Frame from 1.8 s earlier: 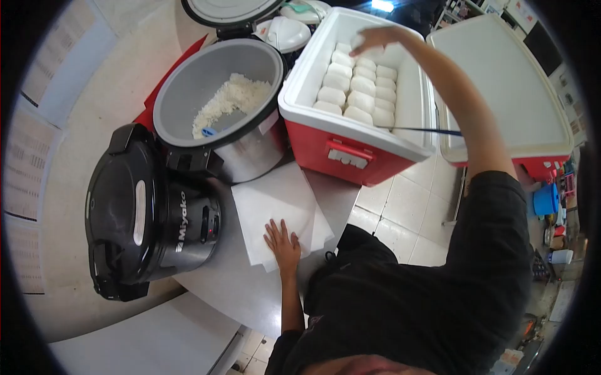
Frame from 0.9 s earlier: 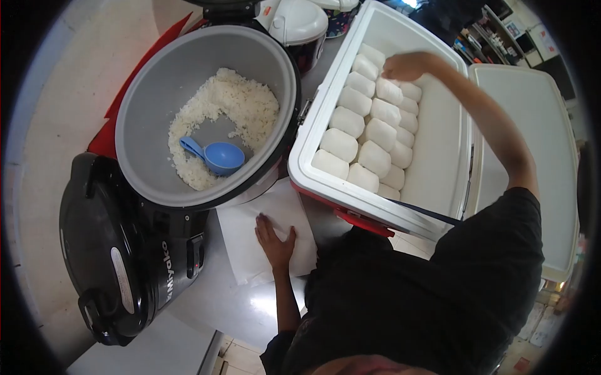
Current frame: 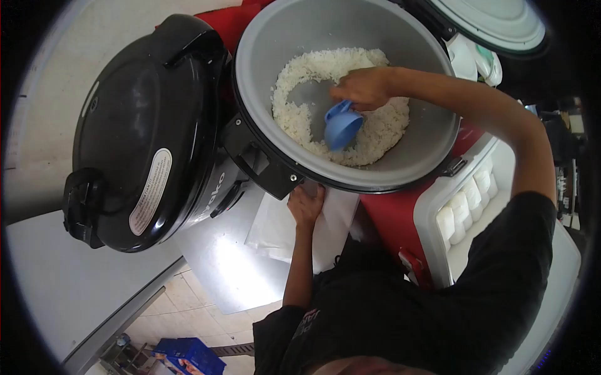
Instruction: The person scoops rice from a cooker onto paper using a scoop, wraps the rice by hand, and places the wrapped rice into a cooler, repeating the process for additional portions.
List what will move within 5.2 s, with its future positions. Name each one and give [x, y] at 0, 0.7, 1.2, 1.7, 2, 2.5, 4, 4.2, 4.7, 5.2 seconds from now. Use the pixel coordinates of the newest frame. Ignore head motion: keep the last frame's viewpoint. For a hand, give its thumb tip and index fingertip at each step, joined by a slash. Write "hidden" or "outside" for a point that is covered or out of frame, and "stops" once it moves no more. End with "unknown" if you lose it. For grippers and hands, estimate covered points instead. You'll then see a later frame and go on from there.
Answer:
blue plastic rice scoop: [343, 122] [307, 115] [301, 73] [306, 121] [348, 128] outside [354, 233] [395, 188] [373, 140] [373, 140]
left hand: [318, 182]/[301, 172] [329, 186]/[303, 169] [327, 183]/[309, 171] [325, 183]/[312, 173] [331, 188]/[300, 169] [329, 186]/[316, 183] [289, 266]/[291, 260] [286, 261]/[289, 259] [275, 255]/[284, 249] [269, 260]/[278, 254]
right hand: [356, 103]/[345, 96] [313, 126]/[319, 133] [326, 75]/[322, 67] [322, 134]/[329, 137] [371, 140]/[375, 139] outside [349, 267]/[391, 249] [409, 186]/[428, 167] [316, 263]/[315, 254] [328, 258]/[322, 250]

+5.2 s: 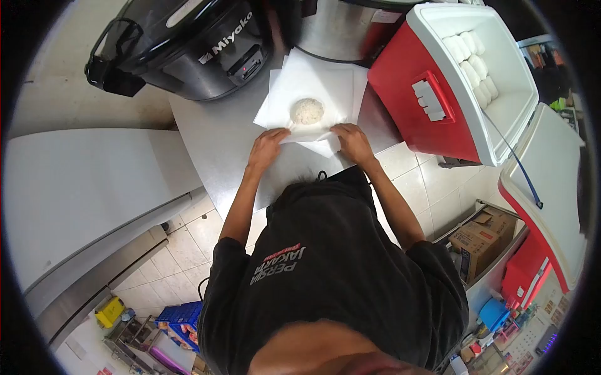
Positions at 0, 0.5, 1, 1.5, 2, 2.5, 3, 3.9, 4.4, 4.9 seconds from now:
white paper wrapper with rice: [307, 114] [310, 127] [315, 125] [309, 136] [308, 137] [306, 133] [306, 137] [315, 116] [309, 97] [429, 68]
left hand: [279, 137]/[289, 129] [280, 130]/[277, 124] [313, 143]/[314, 124] [283, 132]/[291, 130] [283, 148]/[289, 140] [289, 131]/[293, 118] [292, 144]/[293, 135] [306, 123]/[303, 118] [310, 116]/[299, 104] [325, 128]/[314, 114]
right hand: [341, 138]/[335, 128] [337, 124]/[342, 124] [319, 103]/[318, 91] [334, 143]/[325, 139] [328, 149]/[325, 140] [322, 129]/[320, 116] [320, 150]/[317, 131] [305, 126]/[312, 115] [300, 111]/[304, 84] [499, 3]/[499, 11]

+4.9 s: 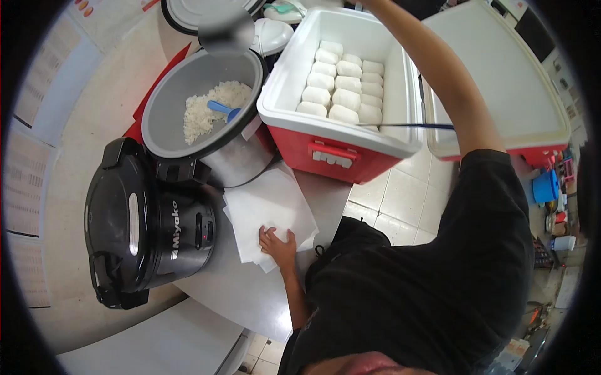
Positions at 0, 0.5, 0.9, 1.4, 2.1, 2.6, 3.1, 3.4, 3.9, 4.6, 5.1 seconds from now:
blue plastic rice scoop: [225, 111] [225, 111] [225, 111] [233, 116] [218, 86] [225, 150] [213, 120] [221, 151] [213, 140] [154, 58] [148, 138]
white paper wrapper with rice: [316, 119] [351, 58] [349, 60] hidden hidden hidden hidden hidden hidden hidden hidden
left hand: [290, 230]/[275, 228] [293, 220]/[272, 215] [281, 203]/[264, 199] [252, 189]/[248, 189] [268, 191]/[250, 194] [266, 191]/[249, 192] [264, 194]/[250, 194] [264, 199]/[256, 200] [266, 197]/[258, 200] [261, 189]/[258, 190] [289, 215]/[270, 205]
right hand: [305, 3]/[313, 7] [340, 46]/[346, 50] [345, 45]/[346, 47] [214, 98]/[212, 104] [227, 71]/[217, 71] [236, 123]/[226, 131] [226, 104]/[219, 107] [232, 131]/[235, 135] [219, 110]/[218, 116] [155, 59]/[155, 67] [160, 139]/[157, 146]

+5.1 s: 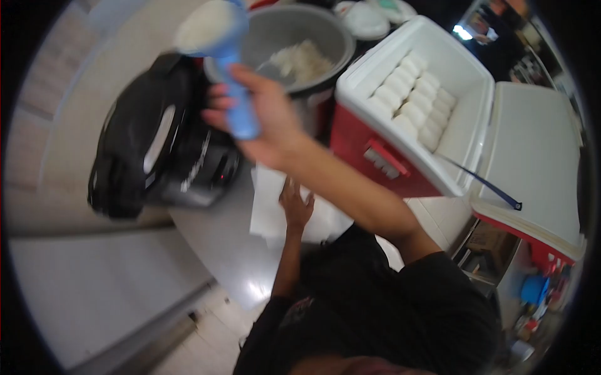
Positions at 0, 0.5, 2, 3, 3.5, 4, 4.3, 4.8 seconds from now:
blue plastic rice scoop: [227, 56] [324, 199] hidden hidden hidden hidden hidden hidden
white paper wrapper with rice: [293, 206] [293, 206] [291, 204] [298, 215] [296, 219] [298, 223] stops
left hand: [312, 194]/[299, 176] [297, 237]/[293, 228] [281, 235]/[284, 226] [272, 223]/[269, 221] [303, 228]/[301, 213] [272, 222]/[285, 210] [276, 215]/[285, 211] [278, 235]/[282, 233]
right hand: [237, 65]/[229, 70] [326, 219]/[325, 204] [308, 216]/[298, 197] [321, 207]/[328, 204] [300, 195]/[297, 185] [318, 220]/[314, 219] [319, 221]/[315, 220] [325, 222]/[321, 220]

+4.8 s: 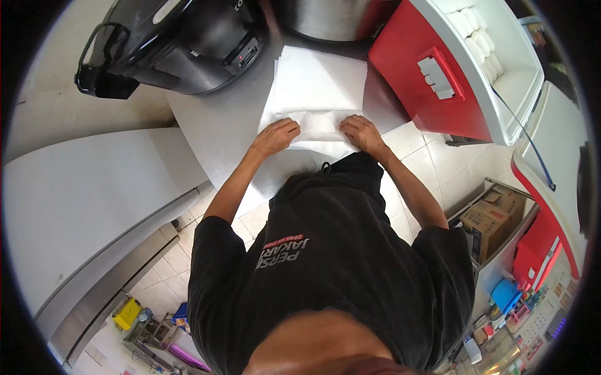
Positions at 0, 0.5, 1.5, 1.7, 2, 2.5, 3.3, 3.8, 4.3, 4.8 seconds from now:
white paper wrapper with rice: [319, 126] [319, 124] [316, 118] [315, 117] [316, 116] [319, 110] [328, 105] [322, 104] [325, 98] outside
left hand: [291, 132]/[296, 131] [296, 133]/[299, 128] [297, 118]/[297, 115] [297, 123]/[301, 118] [299, 116]/[296, 109] [308, 112]/[304, 106] [317, 114]/[316, 106] [320, 110]/[310, 98] [309, 110]/[306, 105] [307, 112]/[307, 109]
right hand: [346, 130]/[342, 127] [342, 133]/[338, 128] [337, 121]/[333, 118] [337, 128]/[332, 120] [333, 135]/[331, 119] [330, 137]/[332, 118] [325, 121]/[330, 101] [319, 120]/[323, 100] [322, 108]/[333, 85] unknown

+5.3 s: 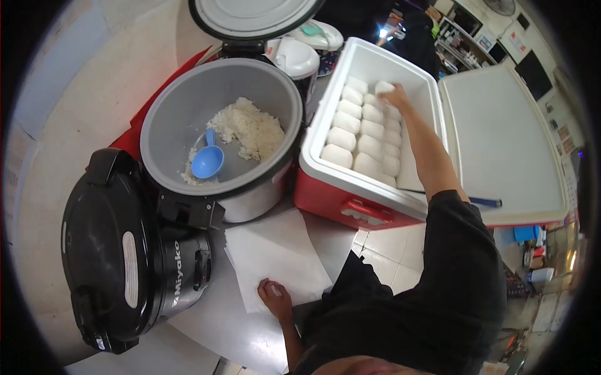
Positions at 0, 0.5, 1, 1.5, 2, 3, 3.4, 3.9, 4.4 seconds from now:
blue plastic rice scoop: [208, 158] [208, 158] [208, 158] [206, 160] [197, 122] [215, 115] [200, 177] [196, 125] [242, 173]
left hand: [275, 284]/[274, 282] [276, 282]/[273, 280] [282, 262]/[265, 255] [265, 222]/[243, 220] [264, 225]/[249, 223] [266, 225]/[255, 224] [270, 226]/[256, 225] [270, 216]/[248, 214] [270, 214]/[246, 213]
right hand: [377, 90]/[389, 81] [374, 86]/[385, 93] [253, 88]/[248, 89] [216, 150]/[205, 149] [217, 116]/[211, 111] [238, 108]/[236, 101] [223, 172]/[227, 167] [218, 108]/[213, 102] [261, 143]/[252, 147]

